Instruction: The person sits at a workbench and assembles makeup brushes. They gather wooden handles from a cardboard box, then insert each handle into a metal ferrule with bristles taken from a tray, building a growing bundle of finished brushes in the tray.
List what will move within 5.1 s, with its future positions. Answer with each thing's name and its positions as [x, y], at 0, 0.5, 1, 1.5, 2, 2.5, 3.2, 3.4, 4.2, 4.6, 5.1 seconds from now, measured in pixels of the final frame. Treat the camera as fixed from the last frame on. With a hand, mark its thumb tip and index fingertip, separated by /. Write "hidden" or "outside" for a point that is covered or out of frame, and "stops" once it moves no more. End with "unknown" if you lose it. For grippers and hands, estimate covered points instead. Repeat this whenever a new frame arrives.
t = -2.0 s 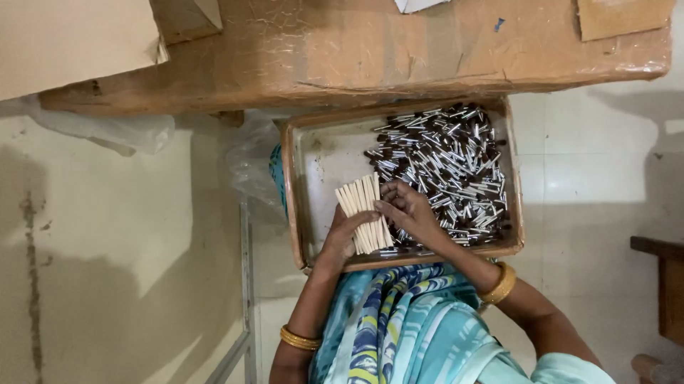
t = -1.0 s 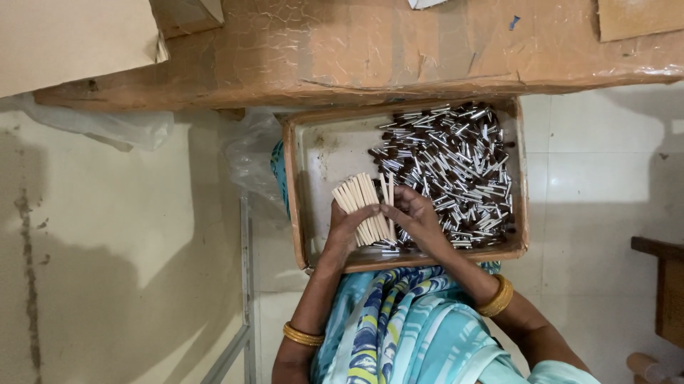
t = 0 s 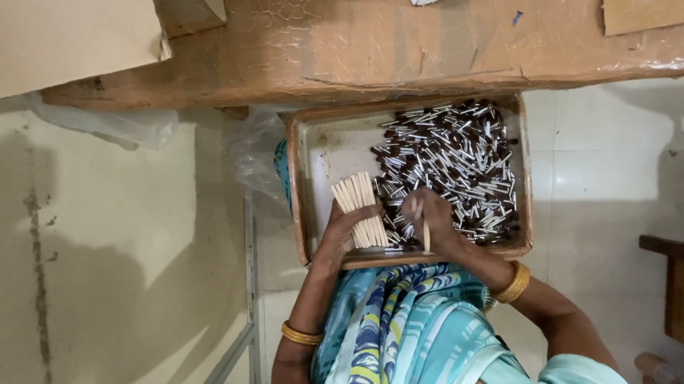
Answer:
bundle of wooden handles: [362, 210] [367, 211] [367, 215] [366, 215] [367, 216] [370, 219] [375, 219] [374, 220] [374, 231] [376, 229] [380, 217]
left hand: [376, 210]/[372, 194] [377, 211]/[372, 191] [376, 211]/[370, 193] [377, 212]/[372, 195] [372, 215]/[370, 201] [374, 218]/[372, 203] [381, 224]/[374, 204] [380, 223]/[376, 206] [376, 226]/[372, 211] [376, 221]/[374, 207] [384, 225]/[381, 206]
right hand: [406, 205]/[407, 203] [405, 187]/[402, 193] [400, 234]/[378, 226] [398, 228]/[381, 222] [399, 224]/[381, 220] [396, 227]/[380, 223] [388, 209]/[392, 218] [396, 207]/[389, 214] [399, 246]/[378, 238] [401, 249]/[379, 232] [387, 209]/[385, 208]

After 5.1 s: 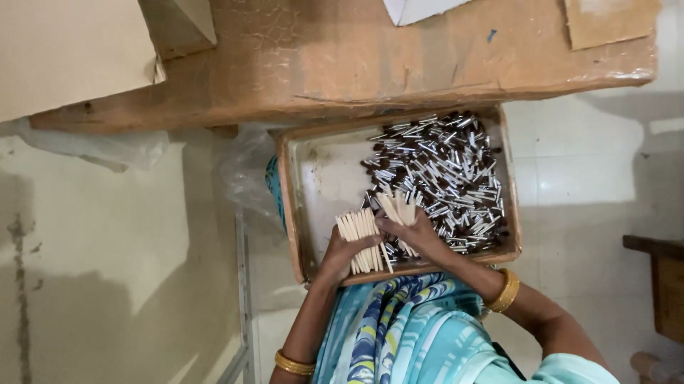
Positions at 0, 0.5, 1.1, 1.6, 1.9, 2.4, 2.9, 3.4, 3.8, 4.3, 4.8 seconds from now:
bundle of wooden handles: [374, 230] [380, 238] [374, 248] [374, 246] [377, 247] [377, 235] [384, 234] [369, 250] [368, 232] [372, 237] [379, 233]
right hand: [380, 223]/[378, 222] [404, 235]/[401, 236] [397, 257]/[376, 253] [402, 268]/[378, 247] [395, 256]/[381, 246] [381, 231]/[383, 226] [391, 221]/[392, 213] [380, 269]/[373, 240] [381, 233]/[384, 216] [392, 244]/[394, 216] [398, 235]/[400, 233]

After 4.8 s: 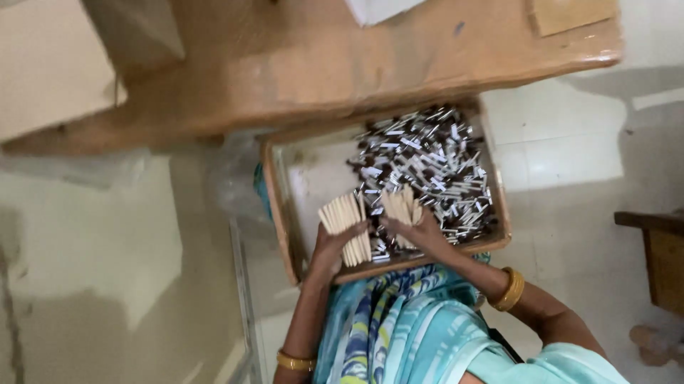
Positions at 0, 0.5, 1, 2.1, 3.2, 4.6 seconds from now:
bundle of wooden handles: [369, 224] [368, 242] [384, 219] [379, 225] [389, 225] [376, 223]
left hand: [360, 230]/[353, 215] [363, 224]/[360, 212] [366, 231]/[365, 217] [371, 232]/[366, 214] [364, 233]/[366, 220] [367, 244]/[360, 209]
right hand: [387, 223]/[390, 222] [372, 252]/[370, 236] [383, 204]/[381, 190] [378, 225]/[379, 217] [390, 229]/[391, 218] [372, 227]/[372, 208]

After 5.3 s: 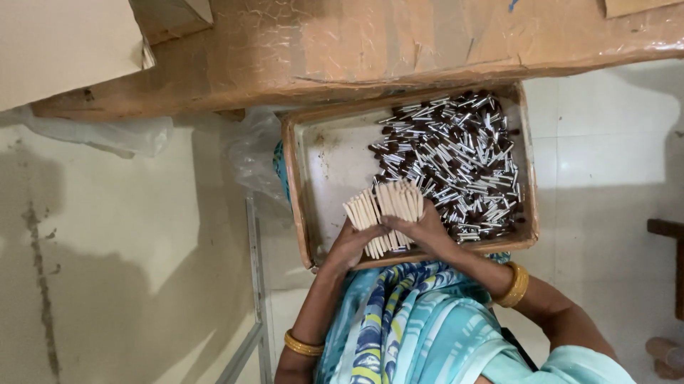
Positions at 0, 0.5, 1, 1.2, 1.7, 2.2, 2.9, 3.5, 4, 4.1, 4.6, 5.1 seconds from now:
bundle of wooden handles: [390, 213] [392, 226] [386, 245] [387, 248] [401, 247] [400, 212] [412, 220] [404, 219] [405, 212] [409, 217] [394, 250] [394, 213]
left hand: [386, 230]/[379, 210] [376, 238]/[378, 198] [374, 240]/[383, 212] [374, 238]/[384, 210] [375, 227]/[377, 197] [386, 231]/[385, 205] [377, 234]/[391, 203] [379, 224]/[384, 202] [381, 228]/[384, 205] [378, 230]/[385, 200] [381, 239]/[389, 206] [378, 227]/[385, 216]
right hand: [387, 220]/[390, 206] [404, 243]/[400, 217] [405, 248]/[386, 233] [407, 251]/[385, 236] [397, 230]/[398, 216] [394, 223]/[401, 196] [410, 243]/[410, 212] [391, 237]/[392, 207] [388, 221]/[389, 194] [392, 231]/[402, 200] [392, 248]/[390, 228] [385, 224]/[386, 207]

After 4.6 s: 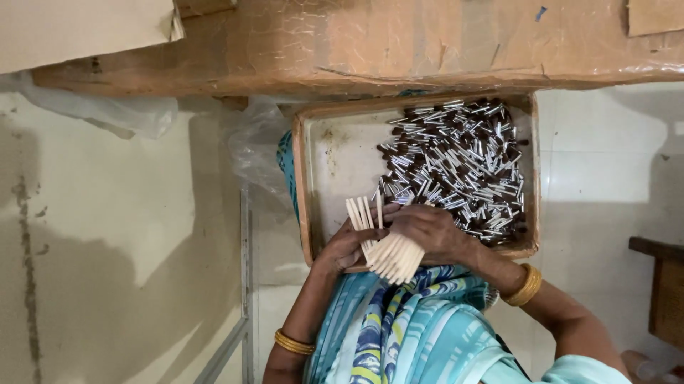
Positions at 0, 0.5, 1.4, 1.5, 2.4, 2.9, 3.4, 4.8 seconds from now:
bundle of wooden handles: [395, 247] [396, 211] [390, 247] [390, 247] [395, 247] [397, 195] [449, 108] [425, 48]
left hand: [383, 236]/[393, 204] [379, 224]/[386, 213] [379, 233]/[389, 207] [378, 235]/[388, 213] [388, 217]/[403, 202] [378, 174]/[400, 165] [473, 205]/[430, 87] [470, 65]/outside
right hand: [393, 245]/[393, 225] [387, 221]/[388, 204] [401, 252]/[377, 233] [400, 252]/[377, 231] [395, 262]/[377, 226] [387, 213]/[405, 164] [387, 148]/[423, 82] [382, 95]/[371, 16]

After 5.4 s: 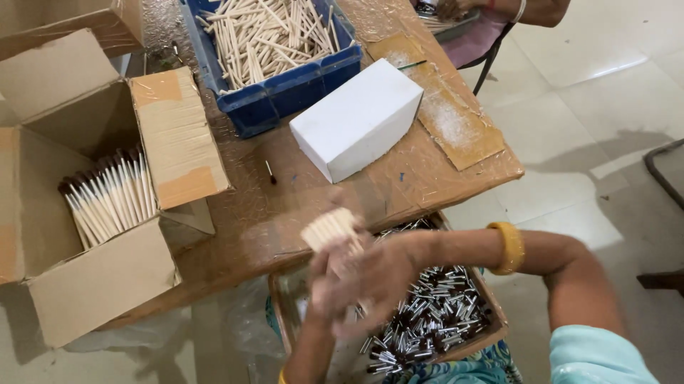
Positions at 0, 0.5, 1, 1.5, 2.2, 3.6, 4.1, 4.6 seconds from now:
bundle of wooden handles: [340, 247] [412, 219] [403, 170] [421, 140] [362, 82] [395, 59] [449, 66] [449, 71]
white cardboard box cover: [356, 119] [356, 119] [361, 117] [325, 80] [243, 94] [309, 68] [353, 71] [354, 91]
left hand: [335, 239]/[338, 209] [350, 218]/[337, 182] [347, 173]/[299, 121] [294, 145]/[265, 121] [242, 172]/[230, 165] [269, 134]/[266, 123] [339, 147]/[302, 105] [342, 161]/[314, 114]
right hand: [339, 315]/[331, 316] [387, 257]/[386, 244] [380, 171]/[386, 163] [407, 125]/[414, 122] [344, 76]/[354, 66] [386, 38]/[392, 31] [434, 48]/[443, 42] [434, 58]/[444, 50]

